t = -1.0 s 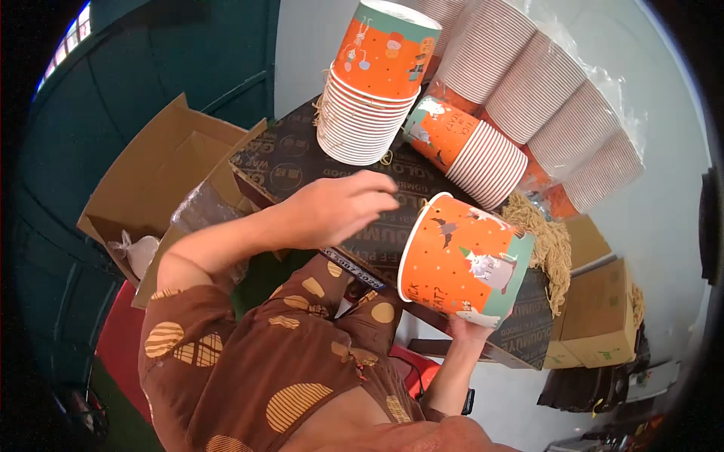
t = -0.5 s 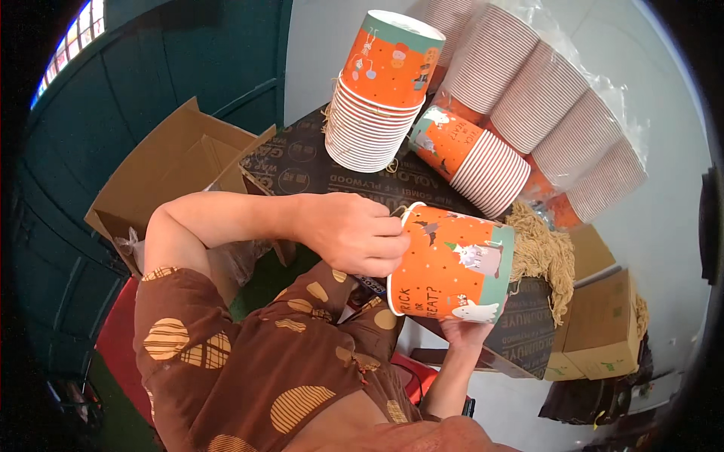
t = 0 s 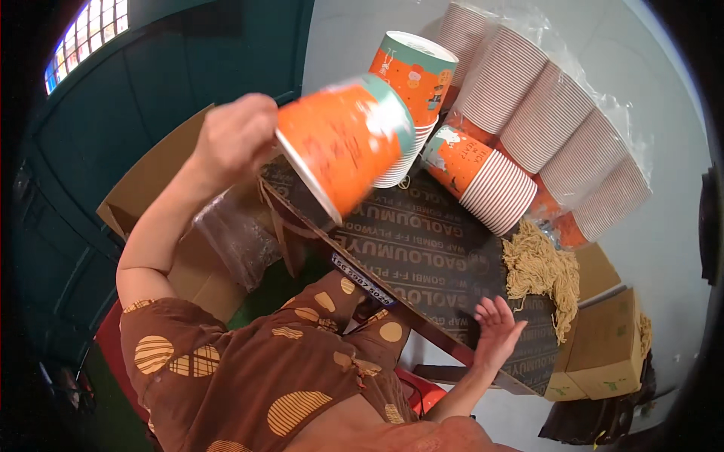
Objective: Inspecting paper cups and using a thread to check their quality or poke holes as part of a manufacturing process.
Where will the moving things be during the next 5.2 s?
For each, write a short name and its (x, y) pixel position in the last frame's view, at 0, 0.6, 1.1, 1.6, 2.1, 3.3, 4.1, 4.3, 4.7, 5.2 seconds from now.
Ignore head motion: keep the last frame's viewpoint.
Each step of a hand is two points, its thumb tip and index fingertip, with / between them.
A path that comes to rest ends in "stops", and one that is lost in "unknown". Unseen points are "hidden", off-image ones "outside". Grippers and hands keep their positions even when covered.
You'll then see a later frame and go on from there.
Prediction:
orange Halloween paper cup: (345, 141) (313, 47) (412, 16) (423, 50) (423, 81) stops
left hand: (269, 129)/(269, 125) (315, 20)/(319, 16) (423, 35)/(423, 24) (442, 65)/(440, 62) (436, 145)/(434, 140) (464, 224)/(462, 178) (473, 228)/(473, 198) (475, 227)/(473, 205) (475, 223)/(487, 182) (474, 227)/(493, 195)
right hand: (526, 321)/(499, 299) (526, 330)/(500, 311) (521, 332)/(500, 315) (511, 327)/(497, 313) unknown

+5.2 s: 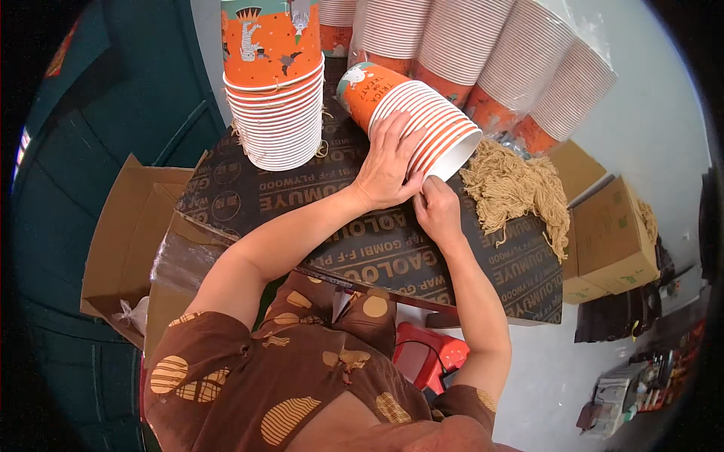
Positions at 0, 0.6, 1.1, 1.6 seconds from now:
orange Halloween paper cup: (451, 154) (449, 151) (451, 157) (453, 192)
stack of nested orange paper cups: (407, 118) (399, 114) (407, 98) (408, 109)
left hand: (416, 170)/(424, 128) (412, 159)/(418, 119) (399, 138)/(384, 102) (380, 137)/(363, 104)
right hand: (418, 191)/(424, 193) (421, 192)/(427, 194) (438, 204)/(446, 207) (470, 242)/(472, 243)

